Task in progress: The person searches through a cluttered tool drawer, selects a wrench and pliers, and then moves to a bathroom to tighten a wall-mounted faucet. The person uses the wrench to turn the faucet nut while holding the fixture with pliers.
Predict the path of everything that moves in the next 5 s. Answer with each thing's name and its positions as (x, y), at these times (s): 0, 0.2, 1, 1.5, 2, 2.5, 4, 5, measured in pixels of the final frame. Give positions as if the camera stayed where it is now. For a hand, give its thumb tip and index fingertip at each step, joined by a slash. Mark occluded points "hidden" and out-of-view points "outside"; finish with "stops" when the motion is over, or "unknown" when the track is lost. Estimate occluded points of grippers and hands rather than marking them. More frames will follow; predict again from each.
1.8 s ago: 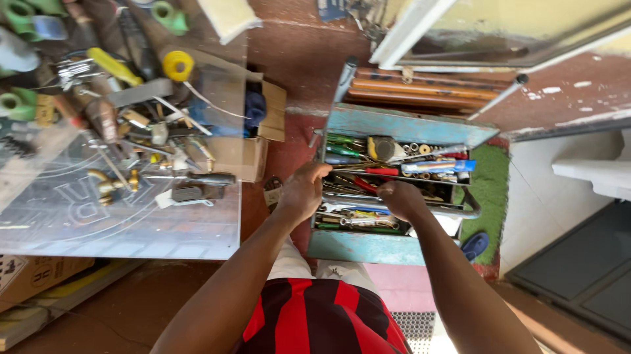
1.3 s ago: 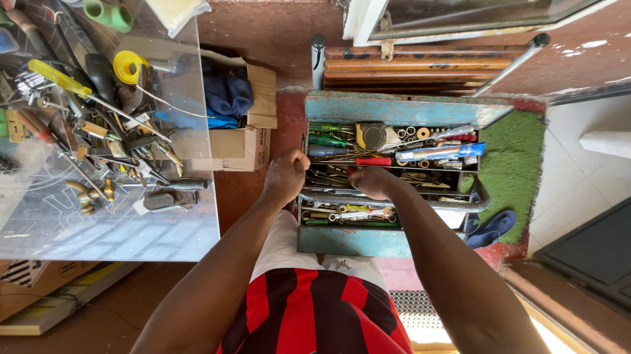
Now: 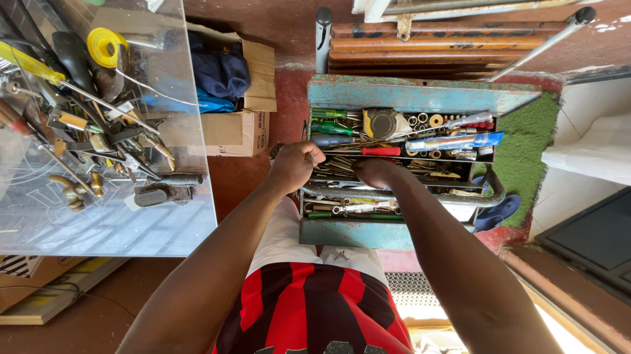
left hand: (311, 156)/(320, 158) (312, 156)/(320, 157) (309, 151)/(318, 153) (309, 151)/(319, 153) (306, 151)/(319, 152) (326, 172)/(333, 174) (351, 170)/(349, 168) (363, 180)/(358, 179)
right hand: (354, 169)/(349, 164) (354, 171)/(351, 174) (358, 170)/(358, 173) (363, 173)/(362, 176) (346, 175)/(349, 180) (345, 169)/(348, 172) (398, 169)/(397, 165) (431, 176)/(442, 168)

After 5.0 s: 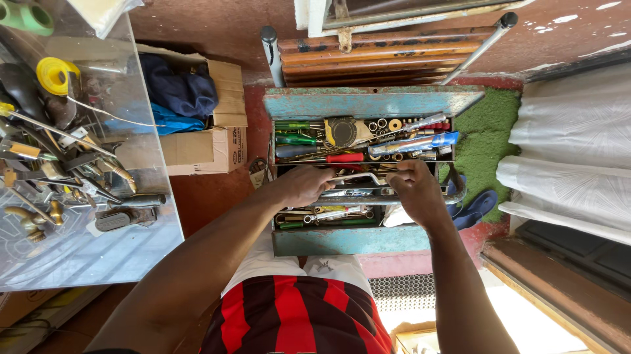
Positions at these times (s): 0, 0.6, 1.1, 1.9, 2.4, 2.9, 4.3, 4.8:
silver ring wrench: (357, 177) (356, 156) (321, 130) (292, 122) (179, 199) outside outside outside
slip-joint pliers with one red handle: hidden hidden (339, 169) (325, 171) (228, 225) (138, 256) (41, 242) outside
brass faucet body: (29, 221) (29, 221) (29, 221) (29, 221) (29, 221) (29, 221) outside outside
brass faucet stem with T-handle: (55, 212) (55, 212) (55, 212) (55, 212) hidden hidden hidden outside
left hand: (327, 185)/(323, 185) (334, 175)/(335, 167) (309, 152)/(310, 152) (294, 170)/(301, 149) (186, 227)/(206, 224) (19, 225)/(37, 220) outside outside
right hand: (389, 176)/(401, 168) (326, 183)/(327, 178) (327, 167)/(333, 168) (365, 167)/(360, 172) (222, 254)/(224, 244) (156, 283)/(171, 281) (55, 282)/(80, 275) (8, 324)/(8, 318)

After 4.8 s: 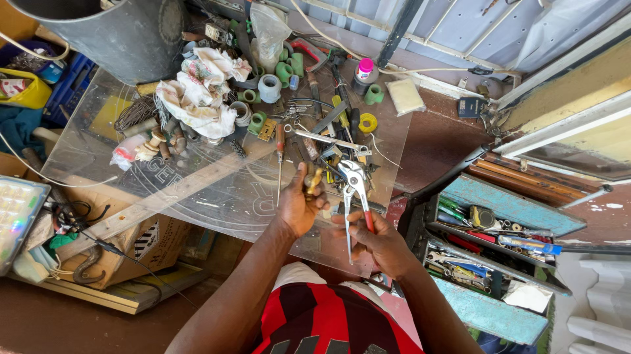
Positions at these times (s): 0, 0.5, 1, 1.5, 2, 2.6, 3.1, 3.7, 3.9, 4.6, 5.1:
slip-joint pliers with one red handle: (356, 195) (339, 199) (371, 203) (418, 202) (408, 202) (399, 188) (393, 191) (384, 203) (383, 203) (380, 195) (404, 187)
brass faucet body: (313, 187) (316, 183) (353, 177) (383, 185) (388, 176) (384, 170) (379, 165) (378, 175) (379, 175) (375, 156) (374, 175)
brass faucet stem with T-handle: (317, 176) (323, 166) (364, 161) hidden hidden hidden hidden (411, 178) (414, 177) (398, 148) hidden
left hand: (299, 164)/(319, 177) (301, 160)/(325, 175) (334, 150)/(371, 176) (380, 170)/(401, 186) (388, 167)/(400, 187) (382, 155)/(393, 172) (378, 151)/(393, 166) (384, 161)/(389, 175) (383, 158)/(393, 176) (362, 146)/(373, 149) (386, 185)/(383, 168)
right hand: (356, 232)/(354, 229) (348, 231)/(337, 227) (400, 216)/(387, 242) (444, 225)/(428, 248) (437, 223)/(441, 250) (420, 216)/(414, 241) (424, 217)/(412, 232) (413, 227)/(406, 243) (417, 225)/(410, 240) (388, 221)/(379, 246) (418, 211)/(398, 232)

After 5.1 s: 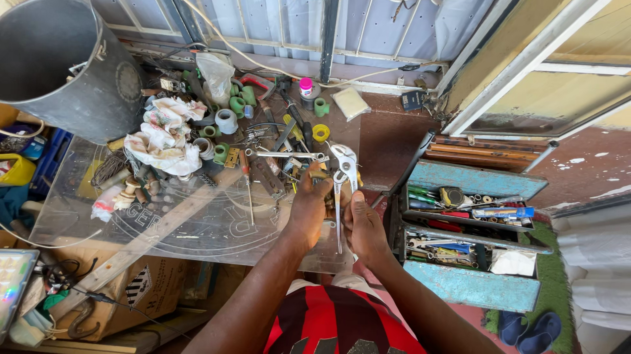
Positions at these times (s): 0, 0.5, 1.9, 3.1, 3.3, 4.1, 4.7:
slip-joint pliers with one red handle: (345, 178) (352, 176) (341, 176) (336, 206) (335, 202) (333, 208) (349, 234)
brass faucet body: (320, 174) (323, 177) (316, 177) (313, 177) (319, 175) (320, 176) (324, 215)
brass faucet stem with T-handle: hidden hidden (345, 198) (321, 160) (326, 163) (311, 181) (311, 223)
left hand: (326, 179)/(322, 164) (341, 178)/(347, 174) (329, 178)/(334, 174) (292, 153)/(308, 164) (303, 151)/(317, 166) (318, 155)/(325, 167) (346, 187)/(340, 211)
right hand: (361, 196)/(351, 220) (367, 189)/(356, 207) (367, 187)/(364, 208) (354, 244)/(331, 226) (353, 236)/(330, 220) (335, 244)/(312, 238) (361, 249)/(346, 263)

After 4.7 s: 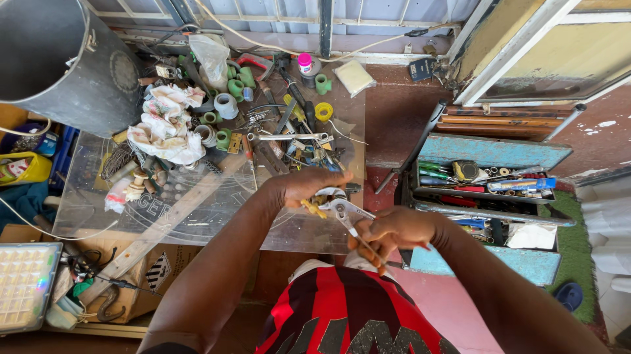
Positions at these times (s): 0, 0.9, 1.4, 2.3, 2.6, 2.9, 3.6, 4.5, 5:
slip-joint pliers with one red handle: (350, 217) (294, 208) (298, 224) stops
brass faucet body: (325, 198) (282, 190) (275, 195) (304, 196) (309, 201) (311, 198) (303, 199) (301, 205) (307, 201)
brass faucet stem with T-handle: (313, 206) (296, 183) (300, 190) (328, 197) (326, 200) (335, 199) stops
left hand: (347, 168)/(342, 193) (281, 181)/(282, 183) (276, 188)/(281, 190) (307, 189)/(309, 192) (312, 192)/(314, 195) (315, 188)/(316, 194) (299, 181)/(304, 179) (295, 181)/(312, 181) (296, 187)/(313, 176)
right hand: (364, 231)/(350, 246) (309, 219)/(312, 201) (316, 187)/(309, 190) (321, 202)/(326, 202) (325, 198)/(327, 209) (323, 208)/(327, 197) (344, 200)/(338, 192) (342, 207)/(334, 199) (345, 195)/(331, 195)

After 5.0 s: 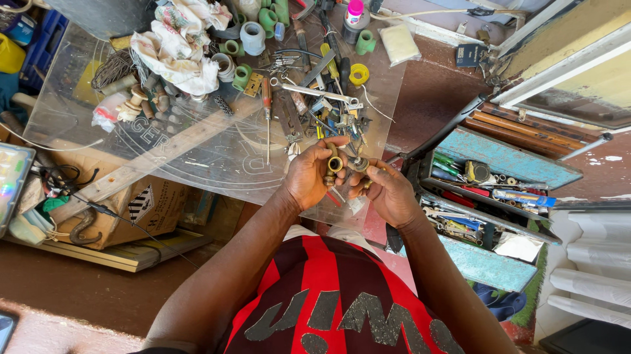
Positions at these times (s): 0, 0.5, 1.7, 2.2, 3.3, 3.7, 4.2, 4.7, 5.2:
slip-joint pliers with one red handle: (335, 195) (335, 195) (335, 195) (335, 195) (335, 195) (297, 160) (308, 170) (342, 163) (353, 151)
brass faucet body: (333, 166) (329, 168) (327, 169) (317, 159) (276, 135) (273, 142) (274, 144) (276, 145) (273, 138)
brass faucet stem with T-handle: (360, 167) (358, 168) (353, 168) (347, 161) hidden hidden hidden hidden hidden
left hand: (326, 148)/(345, 141) (323, 150)/(345, 140) (323, 151)/(346, 144) (309, 150)/(313, 143) (271, 137)/(267, 124) (259, 151)/(260, 133) (259, 159)/(258, 140) (317, 197)/(310, 172) (290, 162)/(286, 149)
right hand: (375, 169)/(358, 165) (372, 172)/(360, 166) (365, 174)/(358, 167) (358, 167)/(350, 161) (317, 165)/(323, 154) (319, 190)/(326, 173) (328, 196)/(334, 188) (338, 189)/(351, 195) (350, 178)/(356, 181)

